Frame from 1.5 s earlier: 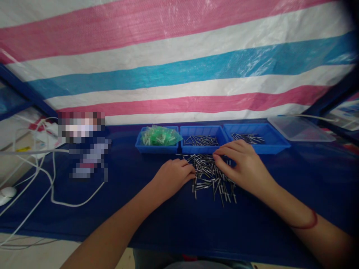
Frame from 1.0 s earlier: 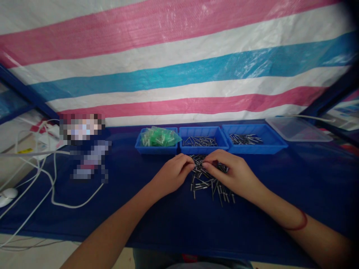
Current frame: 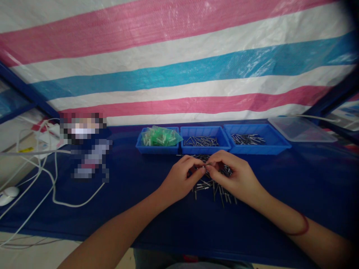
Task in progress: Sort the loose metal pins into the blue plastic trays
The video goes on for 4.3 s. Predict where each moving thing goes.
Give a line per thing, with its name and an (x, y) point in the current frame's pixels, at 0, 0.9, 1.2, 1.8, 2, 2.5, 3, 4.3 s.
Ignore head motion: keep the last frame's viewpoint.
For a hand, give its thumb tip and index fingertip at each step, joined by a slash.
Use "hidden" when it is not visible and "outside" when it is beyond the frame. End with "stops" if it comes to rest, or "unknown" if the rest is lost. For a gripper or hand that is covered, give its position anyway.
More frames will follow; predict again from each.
metal pin: (205, 167) (246, 128) hidden hidden hidden hidden hidden hidden
left hand: (206, 170)/(206, 170) (201, 184)/(195, 170) (205, 205)/(188, 178) (193, 178)/(187, 178) (190, 176)/(188, 177) (188, 173)/(189, 173) (190, 167)/(189, 169) (203, 168)/(201, 166)
right hand: (210, 167)/(209, 169) (250, 134)/(251, 133) (237, 140)/(237, 136) (209, 166)/(207, 167) (207, 169)/(206, 170) (206, 170)/(205, 171) (206, 169)/(204, 168) (207, 167)/(203, 166)

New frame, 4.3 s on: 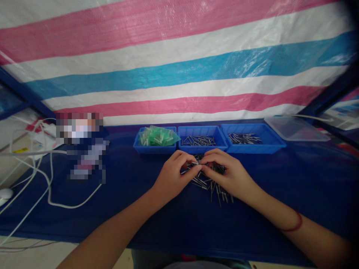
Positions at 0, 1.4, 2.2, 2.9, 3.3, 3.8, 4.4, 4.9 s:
metal pin: hidden (200, 163) (196, 166) (242, 126) hidden hidden hidden hidden
metal pin: hidden hidden hidden hidden hidden (187, 160) (205, 162) (207, 159)
left hand: (200, 168)/(198, 165) (197, 168)/(197, 170) (199, 170)/(198, 168) (190, 169)/(189, 166) (186, 172)/(184, 170) (185, 161)/(183, 162) (202, 165)/(202, 166) (209, 163)/(204, 164)
right hand: (204, 167)/(200, 166) (205, 163)/(205, 165) (205, 166)/(202, 166) (250, 133)/(248, 134) (246, 132)/(247, 131) (201, 166)/(200, 161) (211, 161)/(210, 163) (218, 161)/(216, 162)

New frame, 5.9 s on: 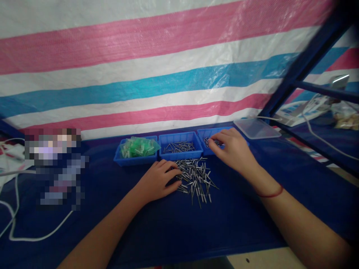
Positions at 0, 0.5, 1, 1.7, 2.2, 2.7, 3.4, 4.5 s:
metal pin: hidden hidden hidden (178, 172) (182, 167) (226, 130) hidden hidden
left hand: (180, 182)/(183, 174) (176, 178)/(179, 176) (178, 172)/(179, 172) (176, 171)/(178, 169) (175, 171)/(176, 170) (181, 193)/(181, 180) (178, 189)/(178, 186) (180, 178)/(179, 176)
right hand: (210, 141)/(211, 144) (184, 173)/(184, 176) (185, 177)/(182, 175) (178, 178)/(176, 178) (183, 170)/(183, 171) (228, 132)/(227, 133) (190, 165)/(190, 169) (182, 177)/(181, 177)

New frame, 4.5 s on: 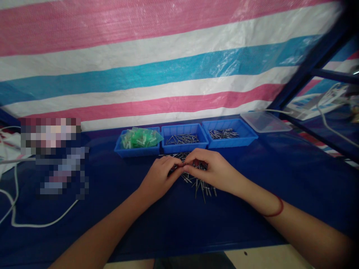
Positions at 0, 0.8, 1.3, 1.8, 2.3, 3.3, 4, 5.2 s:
metal pin: (183, 166) (180, 162) (227, 125) hidden hidden hidden hidden hidden
metal pin: hidden hidden hidden hidden (183, 163) (220, 122) hidden hidden
left hand: (184, 169)/(183, 168) (182, 167)/(180, 165) (179, 176)/(178, 171) (179, 167)/(178, 167) (180, 166)/(180, 165) (182, 176)/(185, 172) (181, 178)/(182, 175) (181, 176)/(178, 174)
right hand: (187, 169)/(186, 168) (189, 165)/(187, 167) (229, 130)/(230, 131) (196, 159)/(194, 160) (187, 162)/(189, 164) (227, 129)/(226, 130) (224, 129)/(225, 130) (187, 183)/(190, 177)

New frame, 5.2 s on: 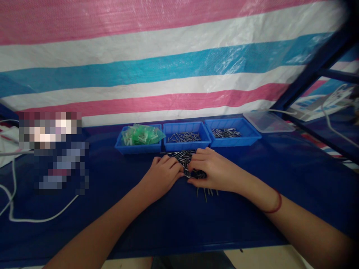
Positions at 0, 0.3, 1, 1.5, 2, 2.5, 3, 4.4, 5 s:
left hand: (183, 174)/(180, 172) (186, 176)/(183, 173) (182, 169)/(180, 170) (178, 168)/(170, 154) (170, 172)/(168, 153) (171, 166)/(169, 157) (177, 167)/(178, 157) (182, 162)/(184, 162) (174, 169)/(178, 165)
right hand: (190, 181)/(192, 176) (192, 176)/(193, 176) (188, 173)/(190, 173) (197, 157)/(196, 157) (196, 156)/(191, 153) (194, 158)/(189, 157) (196, 156)/(187, 154) (191, 160)/(192, 161) (239, 121)/(240, 117)

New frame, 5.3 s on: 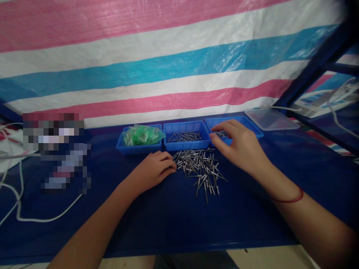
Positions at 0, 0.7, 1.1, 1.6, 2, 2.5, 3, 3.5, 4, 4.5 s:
metal pin: hidden (182, 166) (182, 166) (183, 164) (185, 157) (238, 117) hidden hidden hidden hidden
left hand: (175, 171)/(176, 171) (182, 165)/(184, 160) (183, 162)/(179, 151) (182, 161)/(181, 158) (180, 161)/(182, 159) (176, 168)/(175, 162) (174, 167)/(176, 164) (170, 161)/(171, 161) (174, 158)/(177, 159) (183, 164)/(184, 164)
right hand: (214, 136)/(211, 133) (186, 165)/(184, 169) (185, 164)/(184, 169) (185, 164)/(182, 167) (191, 161)/(190, 161) (236, 120)/(236, 122) (208, 140)/(207, 128) (196, 153)/(192, 144) (187, 164)/(183, 159) (186, 161)/(185, 162)

